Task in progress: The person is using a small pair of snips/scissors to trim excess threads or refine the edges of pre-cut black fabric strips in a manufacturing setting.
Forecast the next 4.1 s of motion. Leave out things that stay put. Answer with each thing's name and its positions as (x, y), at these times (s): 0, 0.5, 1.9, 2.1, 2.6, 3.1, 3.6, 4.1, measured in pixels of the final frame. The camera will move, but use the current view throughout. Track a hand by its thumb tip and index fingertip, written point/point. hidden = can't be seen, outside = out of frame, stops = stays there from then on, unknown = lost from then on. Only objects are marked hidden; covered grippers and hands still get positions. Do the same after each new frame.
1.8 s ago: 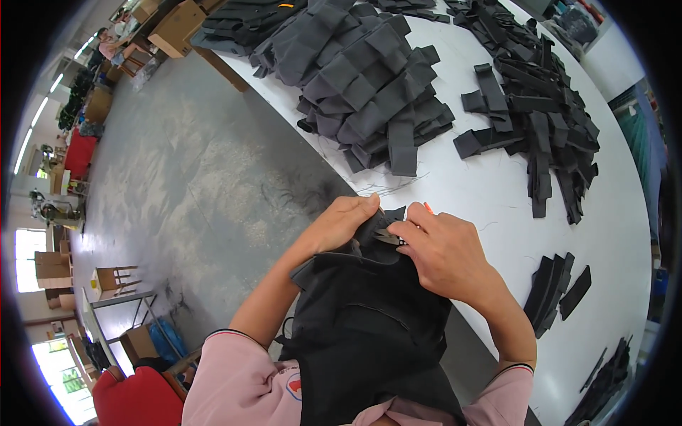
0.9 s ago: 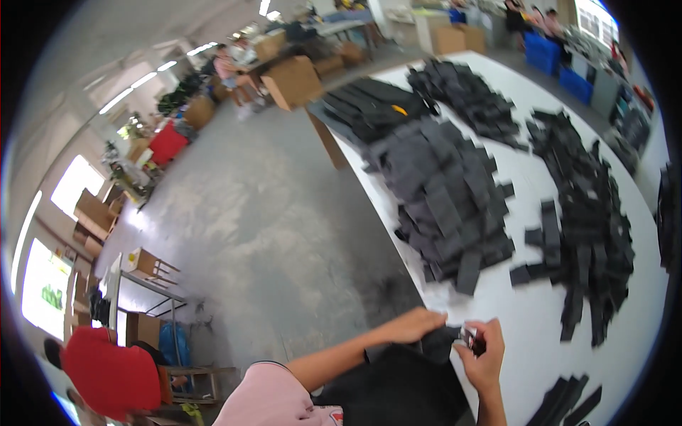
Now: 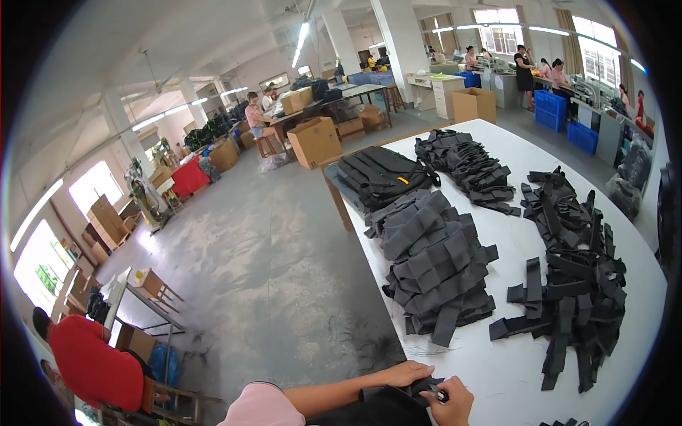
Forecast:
thread snips with orange cord: (439, 394) (445, 393) (454, 383) (453, 378) (462, 377) (475, 367) (513, 389) hidden
black and grey fabric strip: (418, 390) (422, 390) (439, 377) (435, 372) (430, 359) (417, 349) (403, 358) (409, 355)
left hand: (434, 368)/(426, 382) (433, 370)/(425, 380) (431, 387)/(438, 380) (432, 371)/(436, 368) (427, 356)/(429, 354) (415, 350)/(416, 353) stops
right hand: (430, 391)/(438, 390) (437, 386)/(440, 389) (452, 378)/(452, 377) (449, 373)/(451, 377) (459, 365)/(446, 366) (456, 408)/(410, 409) outside (506, 409)/(488, 388)

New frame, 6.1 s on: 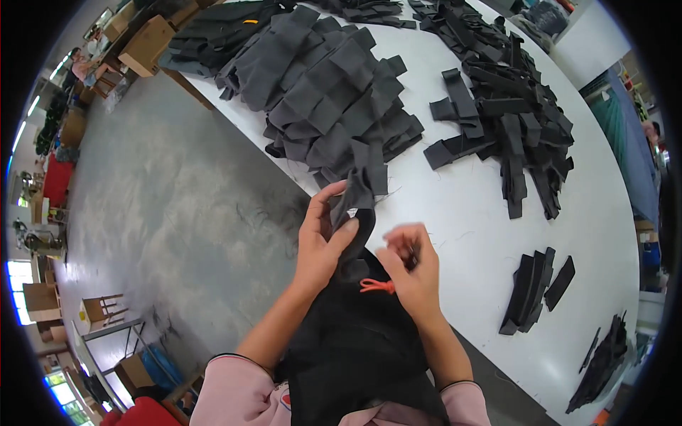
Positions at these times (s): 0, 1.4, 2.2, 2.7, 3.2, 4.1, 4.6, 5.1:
thread snips with orange cord: (410, 256) (384, 250) (431, 254) (416, 268) (373, 306) (354, 301) (356, 276) (340, 283)
black and grey fabric strip: (355, 213) (358, 210) (380, 213) (390, 216) (366, 230) (332, 217) (326, 222) (328, 227)
left hand: (355, 221)/(343, 184) (365, 238)/(351, 213) (387, 226)/(381, 207) (396, 228)/(401, 224) (360, 213)/(382, 207) (311, 203)/(331, 198) (301, 207)/(325, 204) (305, 205)/(327, 200)
right hand: (380, 247)/(389, 236) (392, 259)/(392, 241) (414, 245)/(418, 237) (404, 257)/(395, 258) (361, 294)/(358, 288) (340, 294)/(338, 288) (355, 280)/(359, 258) (344, 287)/(343, 271)

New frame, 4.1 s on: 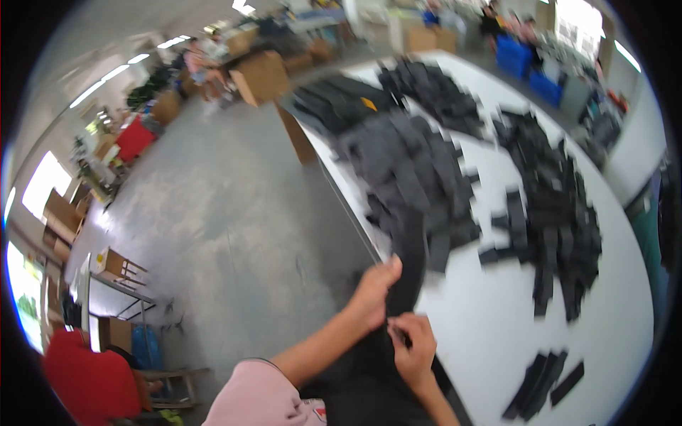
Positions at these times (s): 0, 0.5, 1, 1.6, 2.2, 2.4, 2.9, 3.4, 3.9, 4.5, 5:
thread snips with orange cord: (402, 335) (408, 319) (394, 321) (402, 327) (409, 308) (417, 314) (430, 323) (434, 321) (430, 326) (415, 323) (419, 327)
black and grey fabric strip: (406, 272) (400, 274) (399, 279) (403, 282) (409, 284) (411, 286) (408, 286) (413, 286) (412, 287) (406, 298) (406, 299)
left hand: (395, 258)/(407, 261) (387, 259)/(402, 263) (389, 259)/(403, 261) (393, 265)/(406, 267) (400, 277)/(405, 281) (399, 278)/(411, 276) (397, 276)/(410, 278) (405, 276)/(417, 277) (406, 277)/(417, 280) (407, 299)/(413, 296) (404, 296)/(411, 298)
right hand: (392, 328)/(394, 322) (406, 323)/(415, 305) (395, 326)/(400, 312) (401, 330)/(406, 318) (410, 314)/(415, 303) (414, 317)/(423, 307) (425, 326)/(433, 316) (429, 324)/(438, 312) (427, 328)/(434, 319) (409, 327)/(417, 314) (411, 330)/(422, 318)

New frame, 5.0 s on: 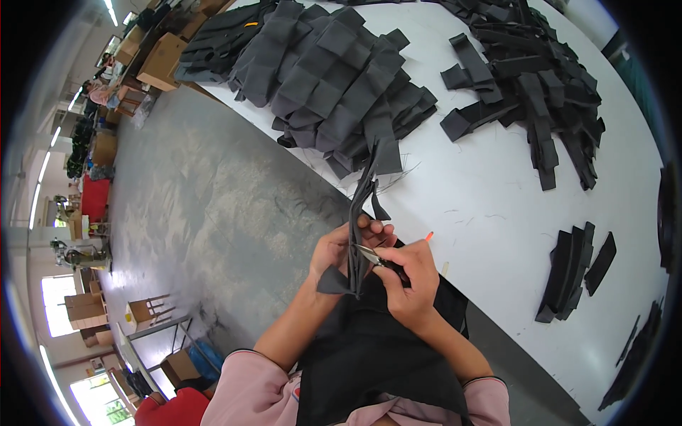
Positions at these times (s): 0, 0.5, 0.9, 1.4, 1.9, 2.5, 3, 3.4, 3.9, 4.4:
thread snips with orange cord: (383, 262) (392, 278) (412, 240) (420, 235) (422, 245) (421, 247) (423, 246) (422, 248) (407, 238) (448, 215)
black and grey fabric strip: (357, 226) (367, 239) (370, 238) (377, 241) (378, 242) (378, 242) (380, 247) (381, 247) (386, 252) (399, 267)
left hand: (354, 222)/(362, 223) (338, 211)/(385, 215) (345, 216)/(383, 227) (354, 217)/(385, 231) (357, 215)/(388, 231) (360, 217)/(387, 233) (361, 220)/(387, 239) (363, 222)/(386, 238) (387, 243)/(397, 240) (404, 252)/(405, 216)
right hand: (376, 267)/(380, 251) (377, 286)/(380, 266) (413, 244)/(417, 223) (420, 241)/(424, 223) (425, 252)/(429, 235) (422, 253)/(426, 238) (421, 249)/(426, 234) (423, 250)/(425, 239) (412, 246)/(413, 229) (422, 228)/(422, 212)

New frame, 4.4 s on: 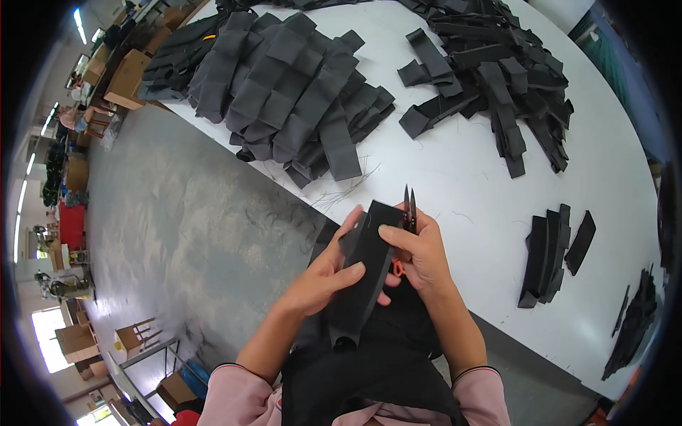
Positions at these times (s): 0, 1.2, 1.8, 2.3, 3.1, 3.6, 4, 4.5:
thread snips with orange cord: (410, 214) (390, 216) (399, 198) (393, 204) (395, 193) (351, 206) (382, 229) (362, 215)
black and grey fabric strip: (365, 272) (356, 260) (331, 232) (331, 230) (315, 219) (286, 223) (291, 217) (295, 216)
left hand: (366, 257)/(368, 220) (361, 246)/(371, 223) (351, 252)/(355, 221) (352, 261)/(360, 232) (322, 245)/(334, 219) (313, 252)/(314, 220) (310, 238)/(312, 208) (314, 241)/(316, 209)
right hand: (385, 230)/(384, 214) (390, 224)/(383, 207) (380, 215)/(387, 217) (376, 221)/(384, 224) (369, 206)/(381, 213) (332, 211)/(334, 206) (368, 235)/(377, 216) (360, 218)/(362, 202)

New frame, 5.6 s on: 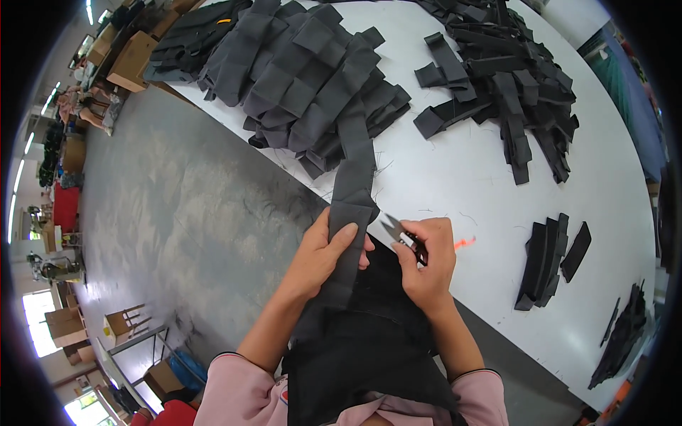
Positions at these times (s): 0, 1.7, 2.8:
thread snips with orange cord: (406, 237) (405, 242) (391, 239)
black and grey fabric strip: (348, 222) (362, 230) (366, 215)
left hand: (355, 223)/(360, 219) (370, 234)/(372, 225) (359, 234)/(348, 200)
right hand: (399, 238)/(409, 221) (398, 244)/(404, 230) (388, 243)/(394, 231)

